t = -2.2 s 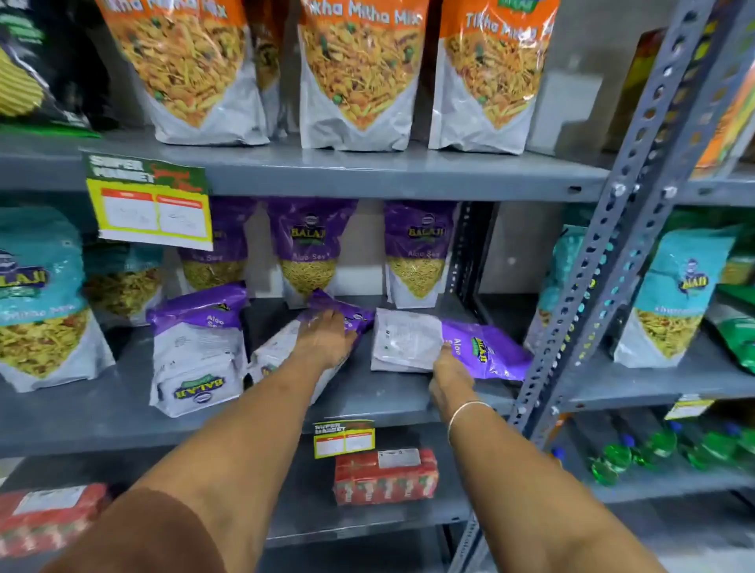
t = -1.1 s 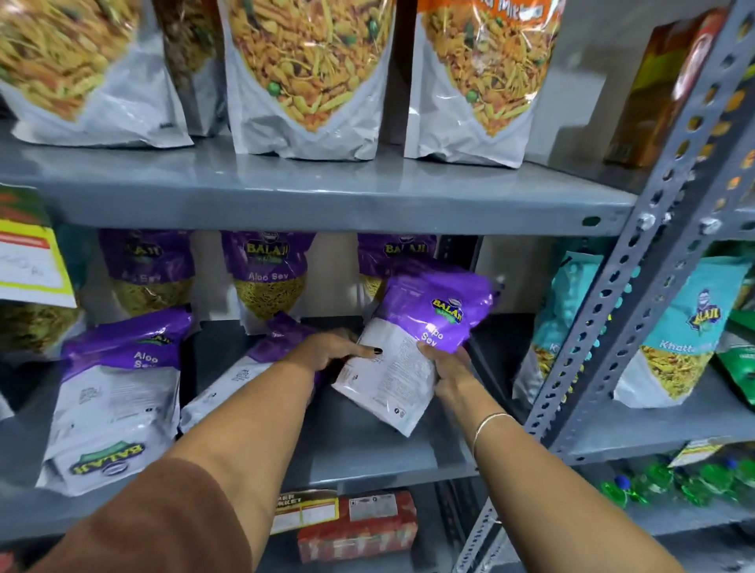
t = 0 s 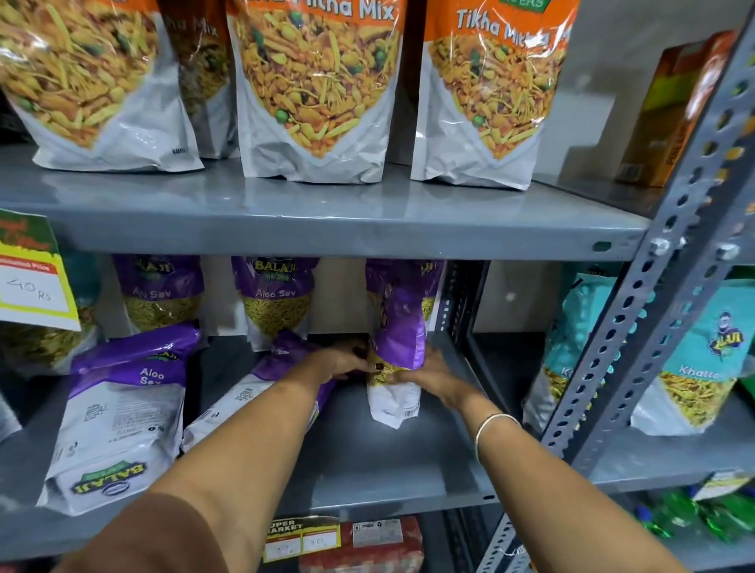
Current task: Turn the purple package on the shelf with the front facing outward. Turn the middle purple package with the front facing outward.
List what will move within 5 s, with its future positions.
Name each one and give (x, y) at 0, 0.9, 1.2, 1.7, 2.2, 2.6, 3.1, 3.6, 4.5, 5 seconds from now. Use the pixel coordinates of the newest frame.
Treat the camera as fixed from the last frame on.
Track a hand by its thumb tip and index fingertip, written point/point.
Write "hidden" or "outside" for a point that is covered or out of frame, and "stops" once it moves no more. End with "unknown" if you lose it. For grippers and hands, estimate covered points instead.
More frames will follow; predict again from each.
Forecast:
purple Balaji Aloo Sev package: (398, 348) (410, 337) (420, 345) (452, 365) (470, 370) stops
purple Balaji Aloo Sev package: (254, 390) (254, 390) (254, 390) (254, 390) (286, 406) (275, 410) (284, 345) (281, 343) (295, 340) (287, 339)
left hand: (374, 373)/(375, 361) (400, 366)/(377, 343) (401, 381)/(386, 356) (460, 426)/(412, 383) (275, 391)/(254, 384) (243, 388)/(239, 404) (255, 385)/(254, 373) (245, 413)/(258, 378) (259, 380)/(255, 353) (266, 378)/(267, 350)
right hand: (379, 382)/(396, 350) (406, 359)/(417, 329) (410, 373)/(429, 338) (452, 411)/(462, 392) (344, 408)/(364, 420) (281, 395)/(285, 414) (278, 380)/(292, 369) (296, 370)/(319, 365) (320, 364)/(318, 350) (291, 379)/(301, 340)

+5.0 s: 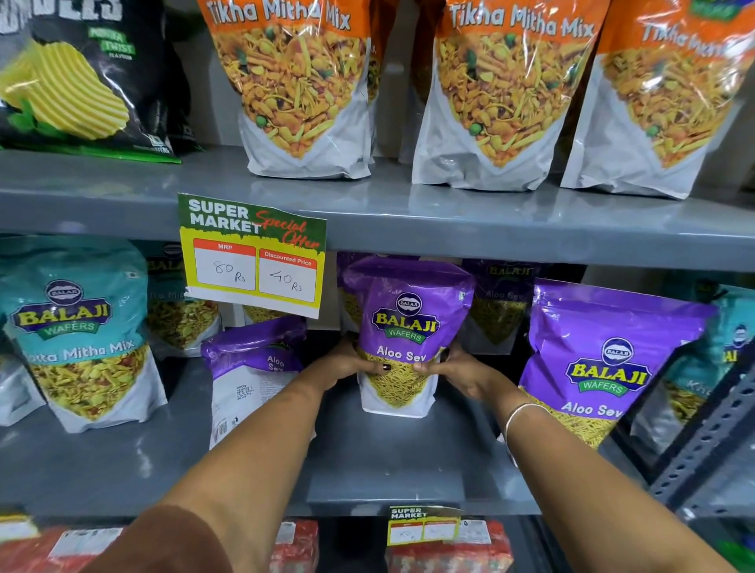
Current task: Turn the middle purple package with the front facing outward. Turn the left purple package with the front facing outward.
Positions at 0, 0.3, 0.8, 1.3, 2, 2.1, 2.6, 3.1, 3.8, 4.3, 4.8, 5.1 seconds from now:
purple Balaji Aloo Sev package: (405, 337) (405, 337) (412, 363) (429, 374) stops
purple Balaji Aloo Sev package: (251, 378) (251, 378) (251, 378) (251, 378) (267, 396) (265, 397) (262, 342) (260, 350) (281, 343) (269, 346) (266, 353) (262, 373)
left hand: (386, 372)/(379, 346) (397, 371)/(381, 343) (401, 404)/(381, 372) (372, 419)/(339, 392) (234, 398)/(239, 416) (242, 400)/(231, 419) (235, 403)/(237, 358) (227, 412)/(235, 377) (246, 398)/(243, 359) (255, 395)/(262, 349) (251, 409)/(255, 362) (246, 439)/(241, 383)
right hand: (411, 375)/(416, 338) (402, 363)/(416, 336) (416, 393)/(432, 364) (418, 456)/(443, 473) (276, 388)/(280, 405) (271, 397)/(272, 405) (267, 396)/(280, 368) (284, 398)/(285, 384) (310, 372)/(311, 358) (266, 400)/(265, 369) (260, 413)/(280, 372) (249, 440)/(283, 386)

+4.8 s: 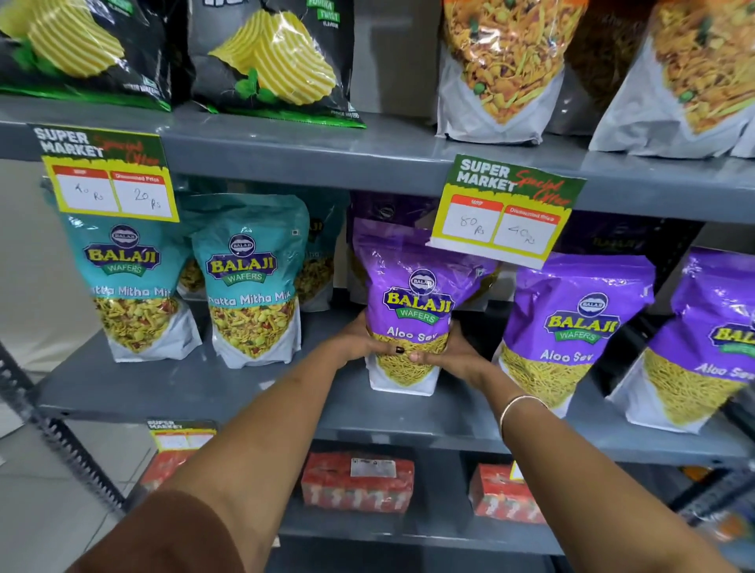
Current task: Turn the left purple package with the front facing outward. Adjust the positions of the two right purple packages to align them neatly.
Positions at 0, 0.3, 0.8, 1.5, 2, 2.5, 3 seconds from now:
purple Balaji Aloo Sev package: (570, 331) (570, 331) (570, 331) (570, 331) (550, 332) (528, 322) (525, 321)
purple Balaji Aloo Sev package: (413, 307) (419, 324) (399, 314) (384, 311) stops
left hand: (398, 355)/(389, 316) (403, 379)/(382, 333) (381, 389)/(358, 348) unknown
right hand: (409, 359)/(424, 325) (410, 380)/(429, 337) (397, 392)/(420, 351) (486, 435)/(506, 438) (545, 403)/(546, 365) (533, 386)/(536, 349) (576, 398)/(594, 406)

